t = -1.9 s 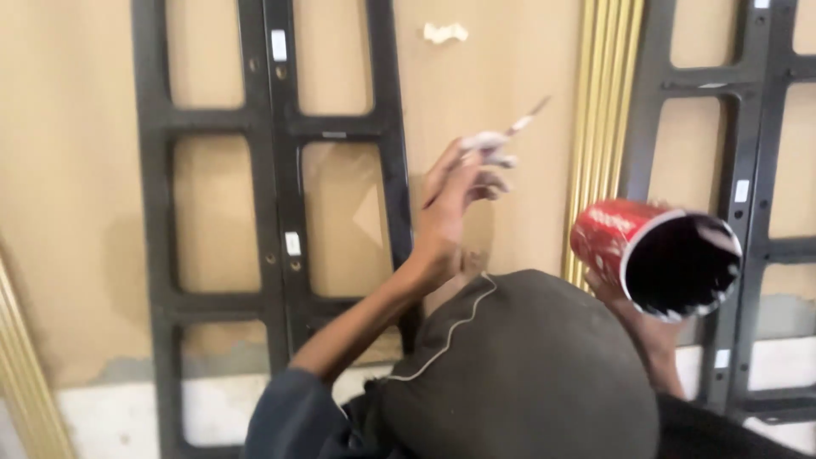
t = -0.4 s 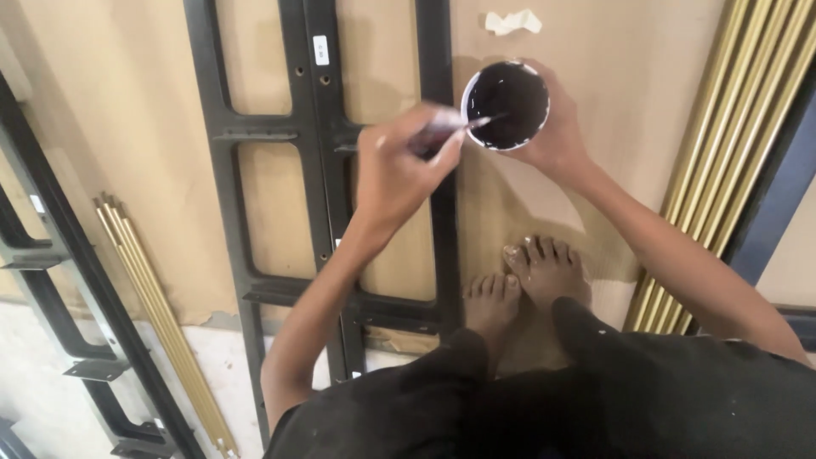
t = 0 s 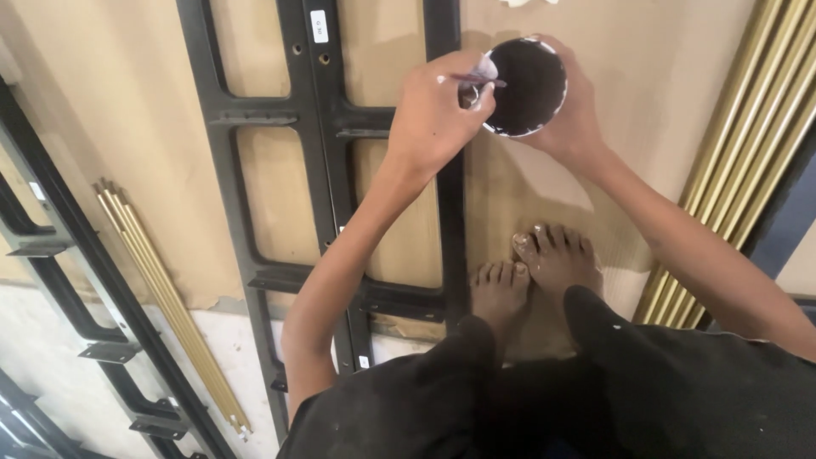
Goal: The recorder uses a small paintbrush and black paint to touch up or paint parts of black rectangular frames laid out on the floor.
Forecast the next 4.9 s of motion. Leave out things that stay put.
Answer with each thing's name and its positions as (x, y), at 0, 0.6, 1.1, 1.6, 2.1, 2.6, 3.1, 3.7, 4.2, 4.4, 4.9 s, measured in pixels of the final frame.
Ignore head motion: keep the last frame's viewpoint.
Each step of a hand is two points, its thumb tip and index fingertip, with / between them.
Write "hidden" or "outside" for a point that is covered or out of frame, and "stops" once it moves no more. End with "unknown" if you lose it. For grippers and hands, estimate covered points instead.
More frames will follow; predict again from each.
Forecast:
small maroon paintbrush: (474, 79) (470, 79) (418, 99) (400, 122) (315, 127) (295, 120) (302, 110) (299, 86) (311, 83) (310, 74) hidden
red paper cup of black paint: (522, 87) (513, 78) (513, 69) (515, 71) (514, 69) (513, 68) (529, 70) (538, 72) (527, 74) (524, 74) (520, 76)
left hand: (489, 89)/(489, 71) (473, 89)/(481, 76) (419, 105)/(428, 92) (404, 114)/(408, 109) (304, 138)/(308, 125) (300, 106)/(287, 98) (309, 98)/(297, 87) (304, 76)/(296, 67) (310, 81)/(308, 67) (311, 80)/(306, 71) (305, 74)/(305, 63)
right hand: (493, 128)/(534, 45) (488, 118)/(528, 33) (482, 112)/(519, 23) (486, 113)/(524, 25) (482, 117)/(525, 30) (483, 115)/(522, 39) (500, 117)/(521, 51) (514, 126)/(549, 46) (501, 123)/(538, 33) (498, 123)/(539, 36) (496, 124)/(530, 36)

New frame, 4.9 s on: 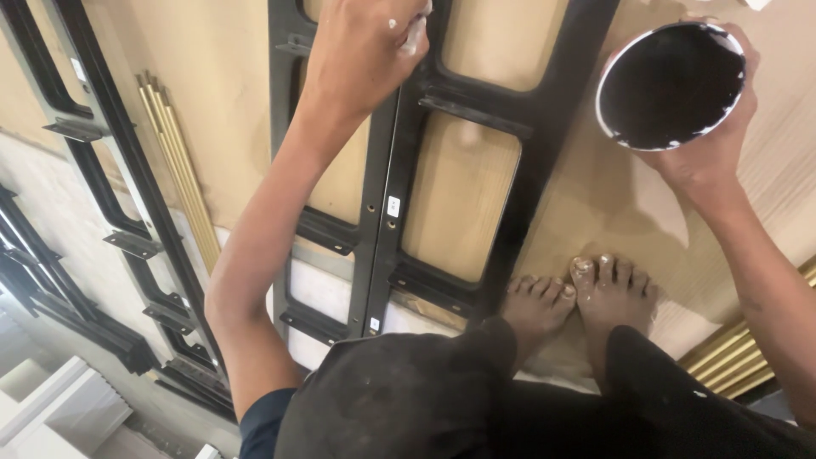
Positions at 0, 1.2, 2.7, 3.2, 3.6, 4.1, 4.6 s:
small maroon paintbrush: hidden hidden (618, 94) (607, 85) (421, 47) (349, 35) (356, 30)
left hand: (412, 20)/(418, 6) outside (628, 106)/(638, 89) (618, 95)/(616, 82) (406, 54)/(411, 47) (355, 30)/(347, 21) (367, 18)/(360, 10)
right hand: (613, 134)/(707, 38) (609, 129)/(706, 32) (608, 123)/(708, 39) (599, 118)/(702, 31) (607, 127)/(705, 40) (610, 127)/(686, 58) (608, 127)/(668, 62)

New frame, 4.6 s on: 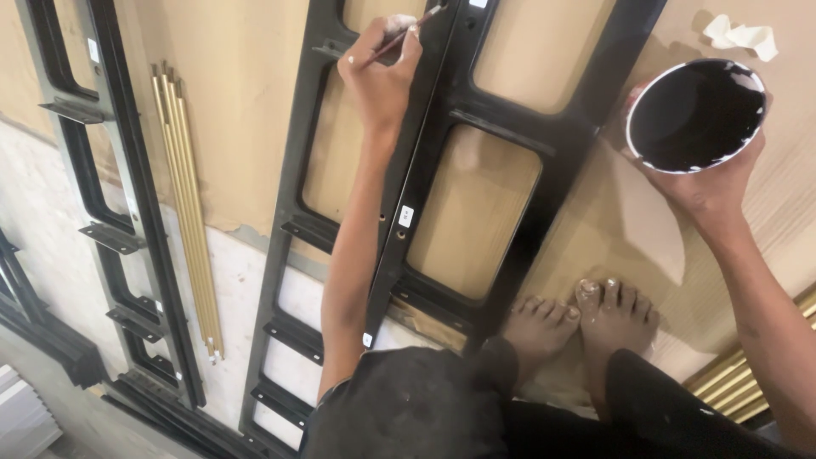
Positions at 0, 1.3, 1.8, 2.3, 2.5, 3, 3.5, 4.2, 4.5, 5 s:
small maroon paintbrush: (398, 38) hidden hidden hidden hidden (384, 4) (508, 270) (420, 361) (397, 367) (323, 417)
red paper cup of black paint: (695, 116) (689, 117) (690, 119) (688, 120) (687, 121) (685, 117) (685, 104) (536, 199) (467, 251) (389, 313)
left hand: (410, 29)/(405, 21) outside outside outside outside outside (488, 275)/(497, 263) (413, 368)/(418, 360) (392, 373)/(397, 363) (321, 426)/(321, 416)
right hand: (624, 152)/(681, 98) (628, 158)/(720, 85) (624, 154)/(729, 79) (624, 157)/(725, 83) (628, 156)/(724, 81) (623, 149)/(725, 78) (629, 158)/(719, 89) (509, 245)/(532, 181) (459, 277)/(474, 223) (407, 330)/(384, 292)

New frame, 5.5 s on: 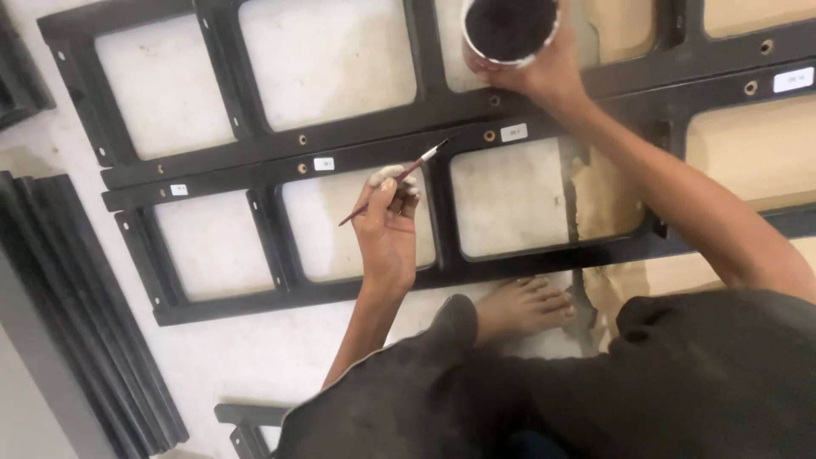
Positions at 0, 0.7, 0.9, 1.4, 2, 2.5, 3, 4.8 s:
small maroon paintbrush: (398, 179) (443, 17) (464, 7) (450, 32) (649, 15) (770, 43) (770, 41) hidden
red paper cup of black paint: (509, 28) (484, 51) stops
left hand: (389, 184)/(395, 172) (451, 18)/(444, 14) (475, 25)/(466, 14) (460, 39)/(448, 35) (645, 10)/(643, 11) (777, 50)/(792, 35) (781, 46)/(792, 33) unknown
right hand: (485, 80)/(517, 10) (596, 168)/(636, 108) (726, 252)/(749, 223) (725, 276)/(733, 248) (702, 308)/(703, 292) (678, 325)/(683, 308) (684, 325)/(684, 307) (687, 323)/(680, 307)

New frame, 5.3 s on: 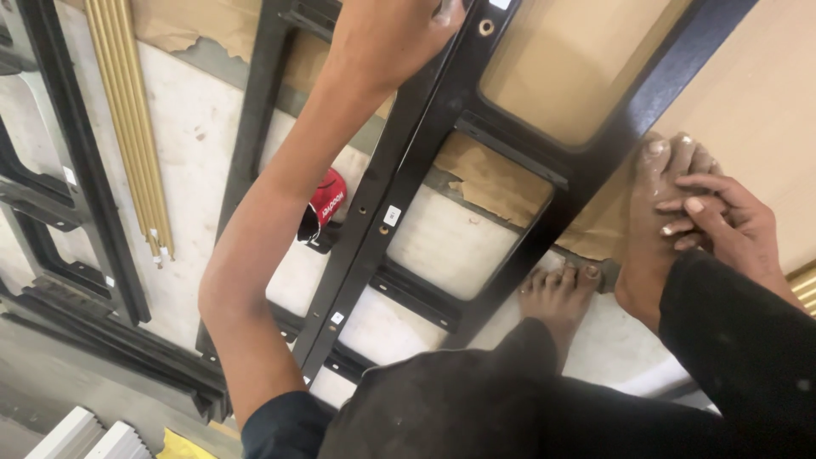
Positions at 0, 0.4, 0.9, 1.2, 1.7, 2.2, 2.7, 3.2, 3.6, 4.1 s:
small maroon paintbrush: hidden hidden hidden (452, 32) (456, 28) (286, 211) (246, 287) (272, 232) (256, 260) (353, 155)
right hand: (693, 202)/(680, 184) (696, 202)/(681, 184) (694, 201)/(682, 183) (695, 201)/(683, 182) (695, 201)/(680, 183) (694, 175)/(674, 177) (731, 152)/(712, 166) (744, 142)/(722, 159) (742, 147)/(715, 160) (706, 163)/(682, 174)

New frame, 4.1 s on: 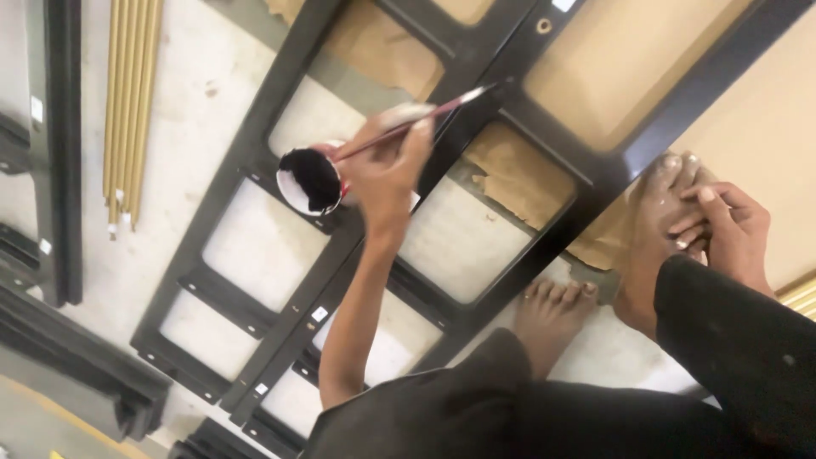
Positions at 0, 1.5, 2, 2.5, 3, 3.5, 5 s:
small maroon paintbrush: (417, 121) (528, 47) (541, 53) (557, 40) outside outside (563, 66)
left hand: (422, 126)/(417, 111) (523, 51)/(536, 30) (525, 82)/(547, 59) (539, 64)/(566, 43) outside outside (554, 65)/(578, 55)
right hand: (705, 191)/(682, 199) (698, 209)/(677, 206) (696, 211)/(677, 208) (692, 215)/(673, 210) (694, 216)/(675, 207) (694, 220)/(674, 211) (691, 223)/(670, 215)

